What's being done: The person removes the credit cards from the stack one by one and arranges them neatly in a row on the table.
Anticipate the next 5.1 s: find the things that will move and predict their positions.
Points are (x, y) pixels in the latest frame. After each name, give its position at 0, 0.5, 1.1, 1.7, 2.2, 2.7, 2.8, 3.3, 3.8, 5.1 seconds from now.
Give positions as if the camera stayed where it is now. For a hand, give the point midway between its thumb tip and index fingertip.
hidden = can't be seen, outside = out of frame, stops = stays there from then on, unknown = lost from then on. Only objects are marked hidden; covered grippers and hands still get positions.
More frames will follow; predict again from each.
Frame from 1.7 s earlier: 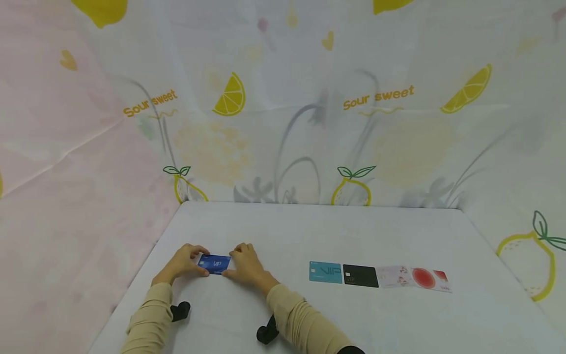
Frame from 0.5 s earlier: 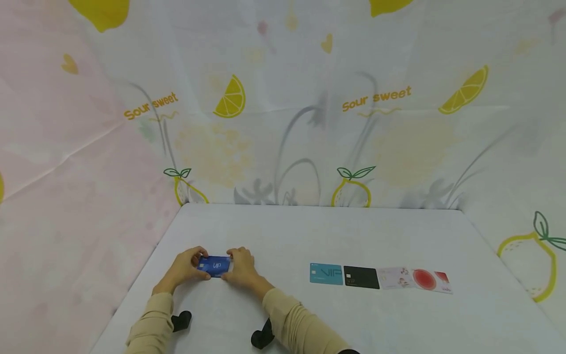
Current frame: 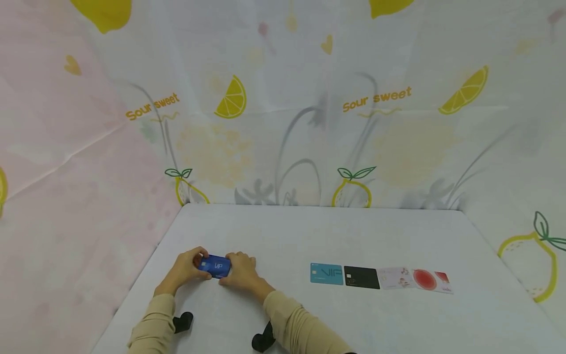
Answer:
blue VIP card: (215, 266) (213, 266) (212, 263) (221, 261) (227, 258) (232, 257) (233, 257) (240, 257) (245, 258) (261, 261)
left hand: (203, 269) (201, 262) (201, 259) (207, 263) (213, 260) (218, 259) (220, 259) (226, 259) (230, 260) (247, 264)
right hand: (216, 271) (214, 270) (214, 265) (224, 262) (230, 260) (237, 260) (238, 260) (245, 260) (249, 260) (266, 264)

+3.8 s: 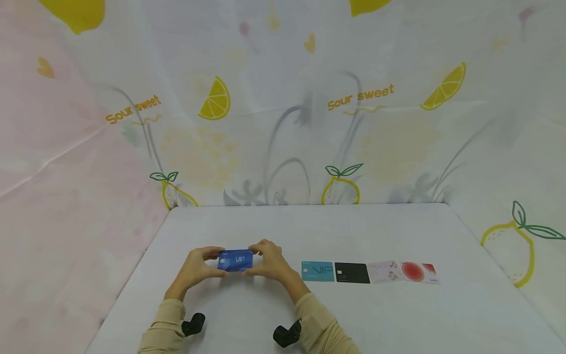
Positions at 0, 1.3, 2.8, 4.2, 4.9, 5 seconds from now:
blue VIP card: (235, 261) (252, 263) (262, 267) (274, 268) stops
left hand: (221, 263) (238, 266) (249, 269) (261, 271) stops
right hand: (240, 262) (257, 265) (267, 270) (278, 271) stops

